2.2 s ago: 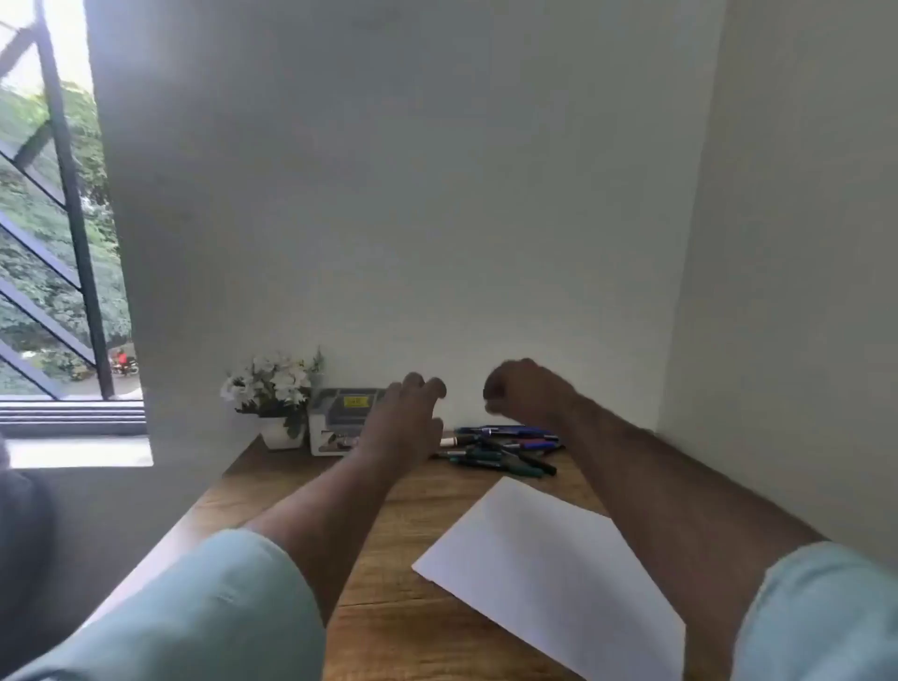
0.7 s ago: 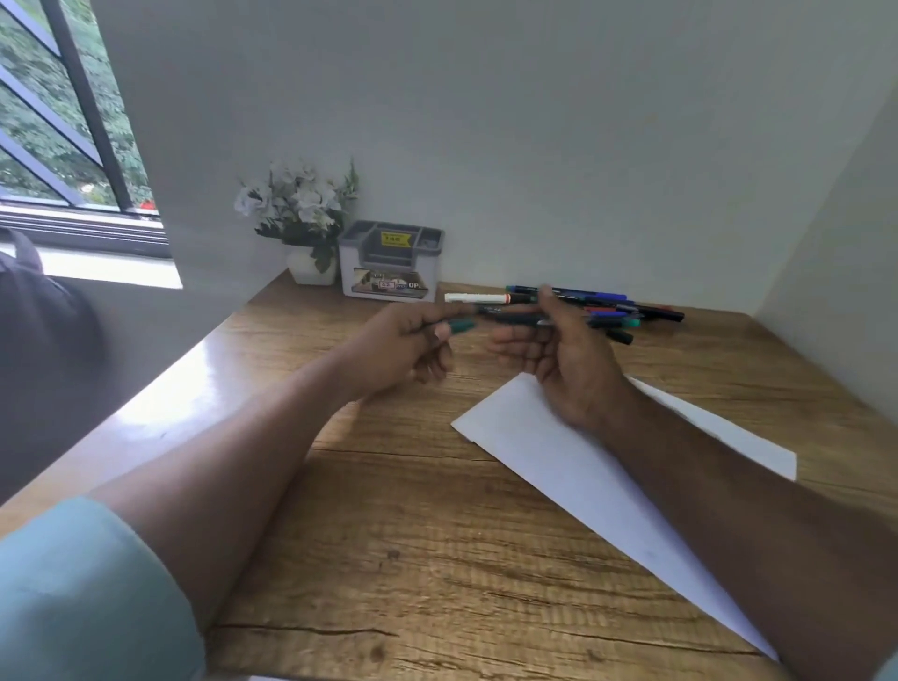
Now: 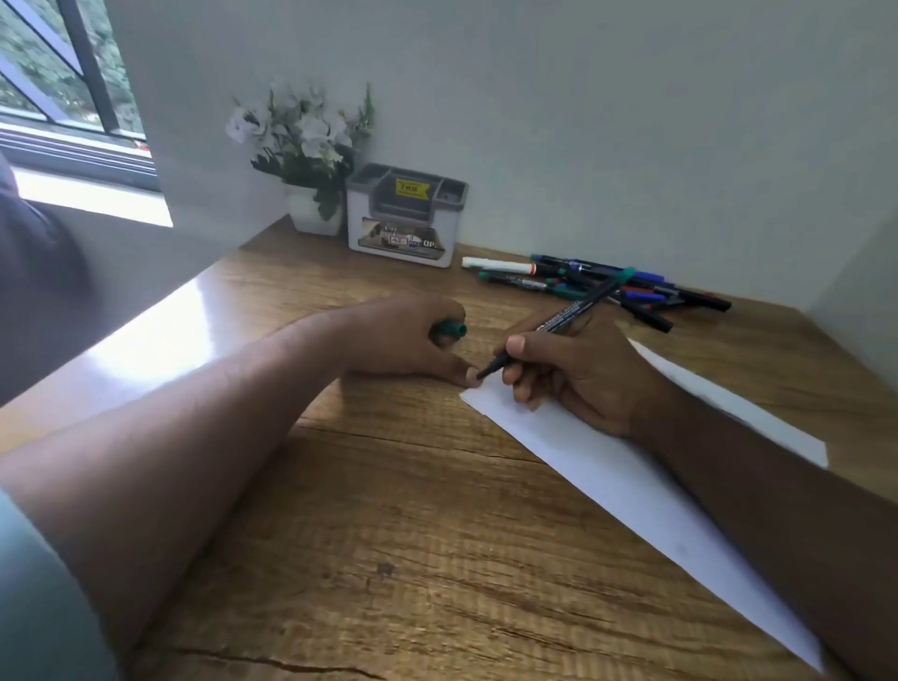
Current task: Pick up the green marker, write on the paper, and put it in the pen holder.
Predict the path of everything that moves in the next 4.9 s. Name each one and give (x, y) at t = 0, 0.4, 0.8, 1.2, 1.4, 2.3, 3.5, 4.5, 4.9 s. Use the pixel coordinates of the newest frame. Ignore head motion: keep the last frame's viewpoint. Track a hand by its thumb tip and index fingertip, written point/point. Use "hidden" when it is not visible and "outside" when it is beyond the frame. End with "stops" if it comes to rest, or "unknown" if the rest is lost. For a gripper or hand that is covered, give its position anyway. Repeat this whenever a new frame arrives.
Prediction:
green marker: (558, 322) (548, 331) (546, 336) (549, 331) (551, 328) (551, 325) (557, 317) (578, 288) (543, 307)
left hand: (481, 379)/(446, 351) (477, 377)/(444, 350) (481, 379)/(448, 352) (481, 379)/(445, 355) (481, 379)/(445, 353) (480, 381)/(448, 355) (480, 380)/(450, 356) (491, 299)/(511, 321) (492, 285)/(517, 291)
right hand: (502, 348)/(497, 357) (493, 357)/(488, 364) (490, 361)/(486, 370) (492, 359)/(489, 368) (497, 357)/(494, 368) (497, 352)/(497, 363) (502, 339)/(500, 356) (541, 284)/(539, 280) (512, 311)/(510, 296)

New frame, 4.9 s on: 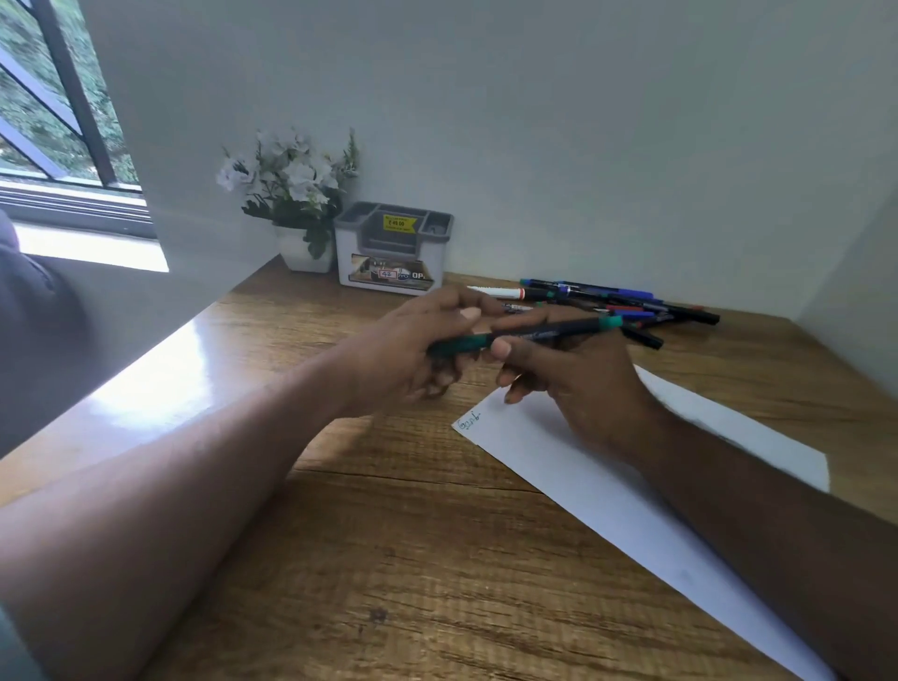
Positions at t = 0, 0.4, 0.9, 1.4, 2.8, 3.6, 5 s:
green marker: (528, 334) (549, 301) (517, 257) (466, 159) (443, 210) stops
green marker: hidden hidden hidden hidden (583, 300) (548, 334) (546, 340)
left hand: (477, 316)/(502, 320) (490, 301)/(518, 303) (414, 295)/(426, 260) (416, 292)/(424, 243) (523, 322)/(537, 309) (478, 401)/(476, 380) (479, 401)/(476, 380)
right hand: (497, 340)/(495, 325) (505, 313)/(497, 319) (513, 267)/(497, 233) (464, 175)/(508, 89) (536, 302)/(536, 306) (501, 363)/(496, 375) (497, 372)/(498, 382)

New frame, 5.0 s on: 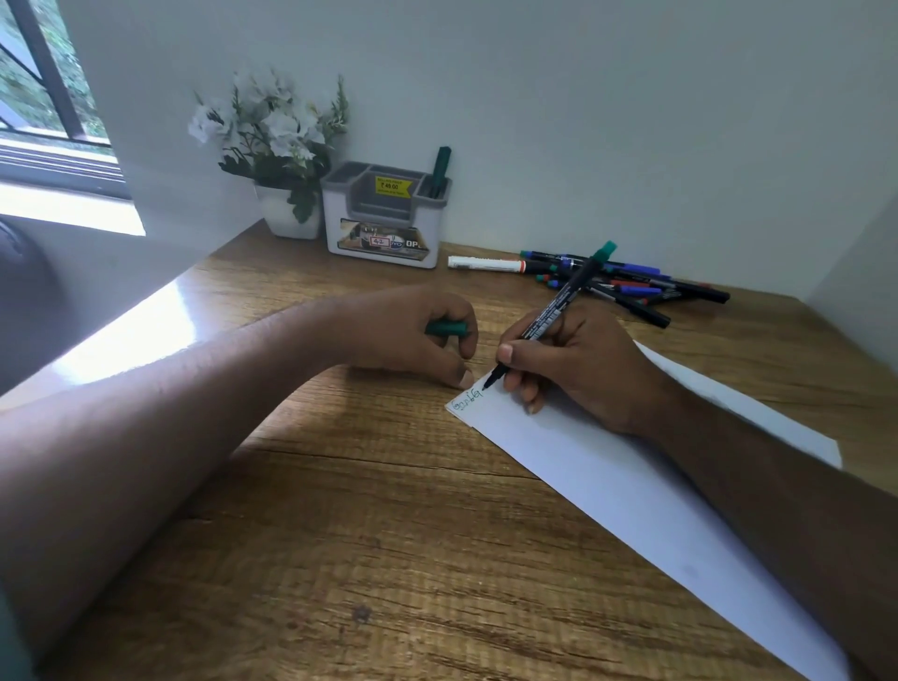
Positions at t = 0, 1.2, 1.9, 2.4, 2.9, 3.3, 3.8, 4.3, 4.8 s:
green marker: (550, 315) (549, 308) (552, 306) (556, 307) (561, 297) (559, 299) (534, 305) (510, 281) (482, 124)
left hand: (476, 380)/(473, 357) (478, 381)/(475, 357) (477, 381)/(474, 358) (479, 379)/(475, 360) (489, 316)/(507, 320) (494, 318)/(518, 315) (484, 279)/(513, 280) (402, 259)/(418, 226) (394, 263)/(408, 210)
right hand: (496, 349)/(497, 359) (499, 346)/(501, 357) (500, 342)/(502, 354) (501, 337)/(498, 350) (537, 302)/(537, 296) (520, 308)/(517, 302) (495, 316)/(490, 314) (531, 317)/(492, 245) (470, 139)/(521, 54)

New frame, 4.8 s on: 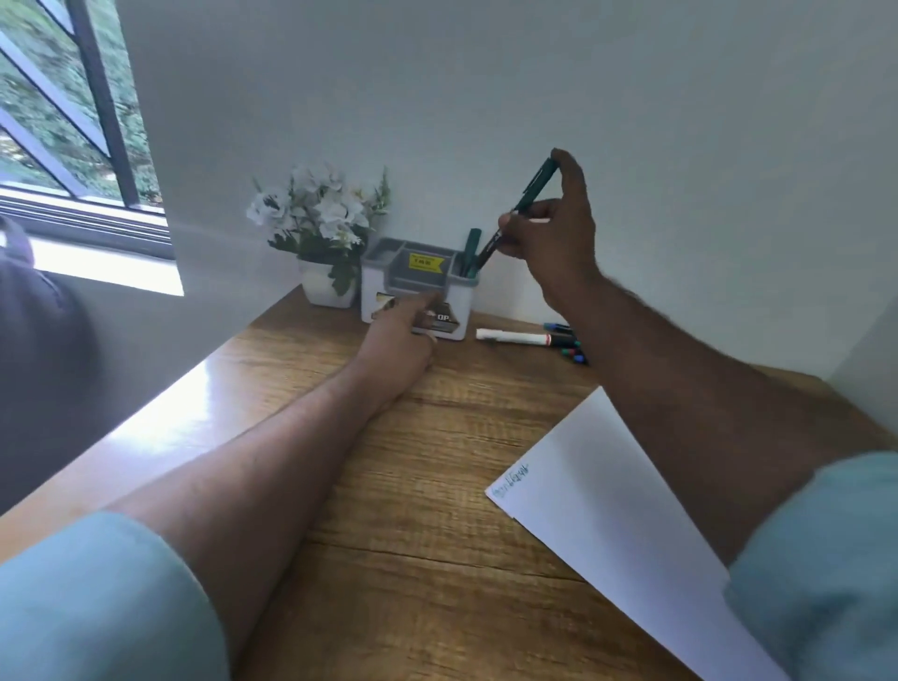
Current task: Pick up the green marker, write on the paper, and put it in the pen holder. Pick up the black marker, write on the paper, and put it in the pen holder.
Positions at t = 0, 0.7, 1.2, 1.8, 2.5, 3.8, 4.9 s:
green marker: (515, 213) (477, 253) stops
black marker with green end: (666, 392) (645, 378) (680, 386) (731, 375) (680, 398) (607, 411) (607, 404)
slim black marker cap: hidden hidden hidden hidden (518, 392) (496, 419) (496, 424)
left hand: (427, 338)/(443, 288) (455, 341)/(470, 322) (547, 356)/(544, 352) (631, 382)/(636, 350) (506, 393)/(540, 411) (522, 477)/(499, 446) (523, 476)/(498, 452)
right hand: (505, 228)/(553, 158) (603, 346)/(597, 345) (691, 397)/(666, 369) (622, 358)/(617, 357) (620, 358)/(564, 385) (535, 445)/(534, 453) (538, 444)/(539, 454)

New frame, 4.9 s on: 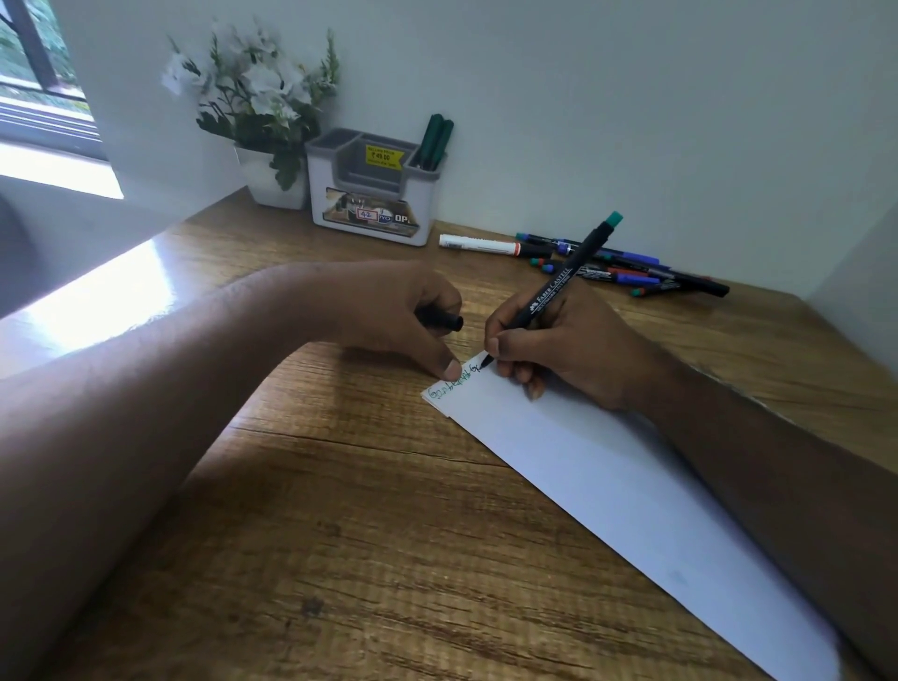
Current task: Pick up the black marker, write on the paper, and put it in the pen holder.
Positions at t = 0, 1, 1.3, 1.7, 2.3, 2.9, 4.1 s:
black marker with green end: (553, 288) (562, 283) (556, 282) (551, 291) (561, 285) (596, 266) (537, 280)
slim black marker cap: (441, 319) (442, 318) (442, 317) (442, 316) (444, 317) (462, 308) hidden
left hand: (467, 372)/(442, 349) (466, 373)/(439, 350) (467, 374)/(444, 354) (464, 372)/(449, 354) (466, 373)/(459, 357) (476, 274)/(482, 311) (469, 231)/(486, 260)
right hand: (486, 343)/(486, 352) (494, 336)/(491, 343) (489, 333)/(489, 340) (482, 343)/(480, 353) (492, 331)/(489, 337) (535, 267)/(508, 274) (470, 278)/(470, 285)

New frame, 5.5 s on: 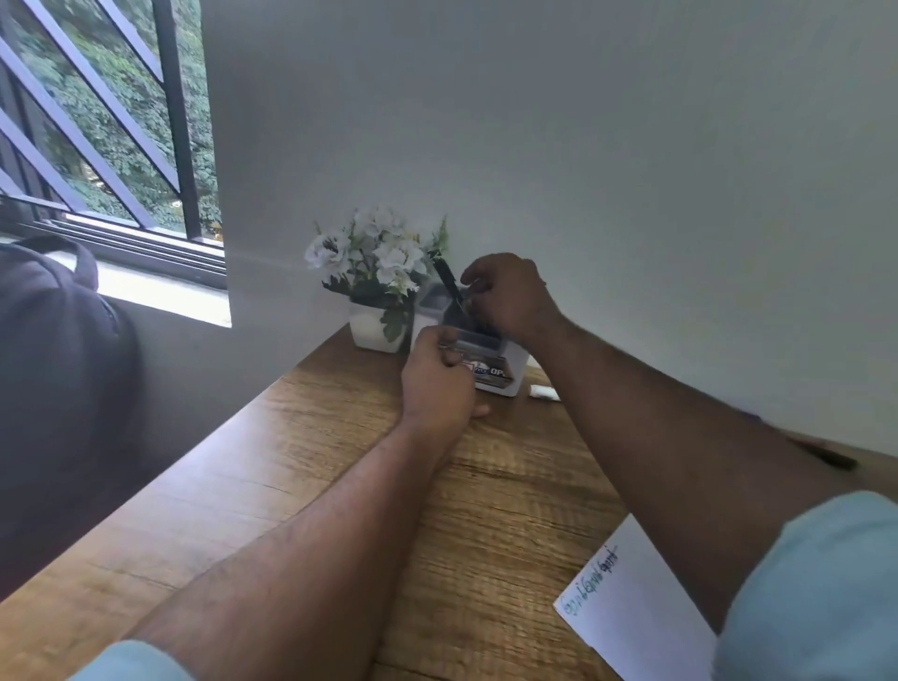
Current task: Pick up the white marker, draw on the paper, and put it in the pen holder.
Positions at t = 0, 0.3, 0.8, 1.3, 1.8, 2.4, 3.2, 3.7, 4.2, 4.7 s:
black marker with green end: (453, 288) (471, 308) stops
white whiteboard marker: (547, 393) (547, 393) (572, 394) (710, 415) (828, 443) (690, 469) (683, 471) (691, 468) stops
left hand: (454, 371)/(461, 332) (466, 371)/(480, 339) (530, 407)/(555, 397) (675, 458)/(658, 411) (630, 489)/(612, 500) (606, 538)/(595, 531) stops
right hand: (478, 299)/(464, 279) (512, 294)/(494, 280) (602, 403)/(570, 378) (664, 421)/(680, 430) (791, 431)/(777, 456) (645, 494)/(661, 520) (637, 502)/(655, 529) (644, 497)/(660, 526) stops

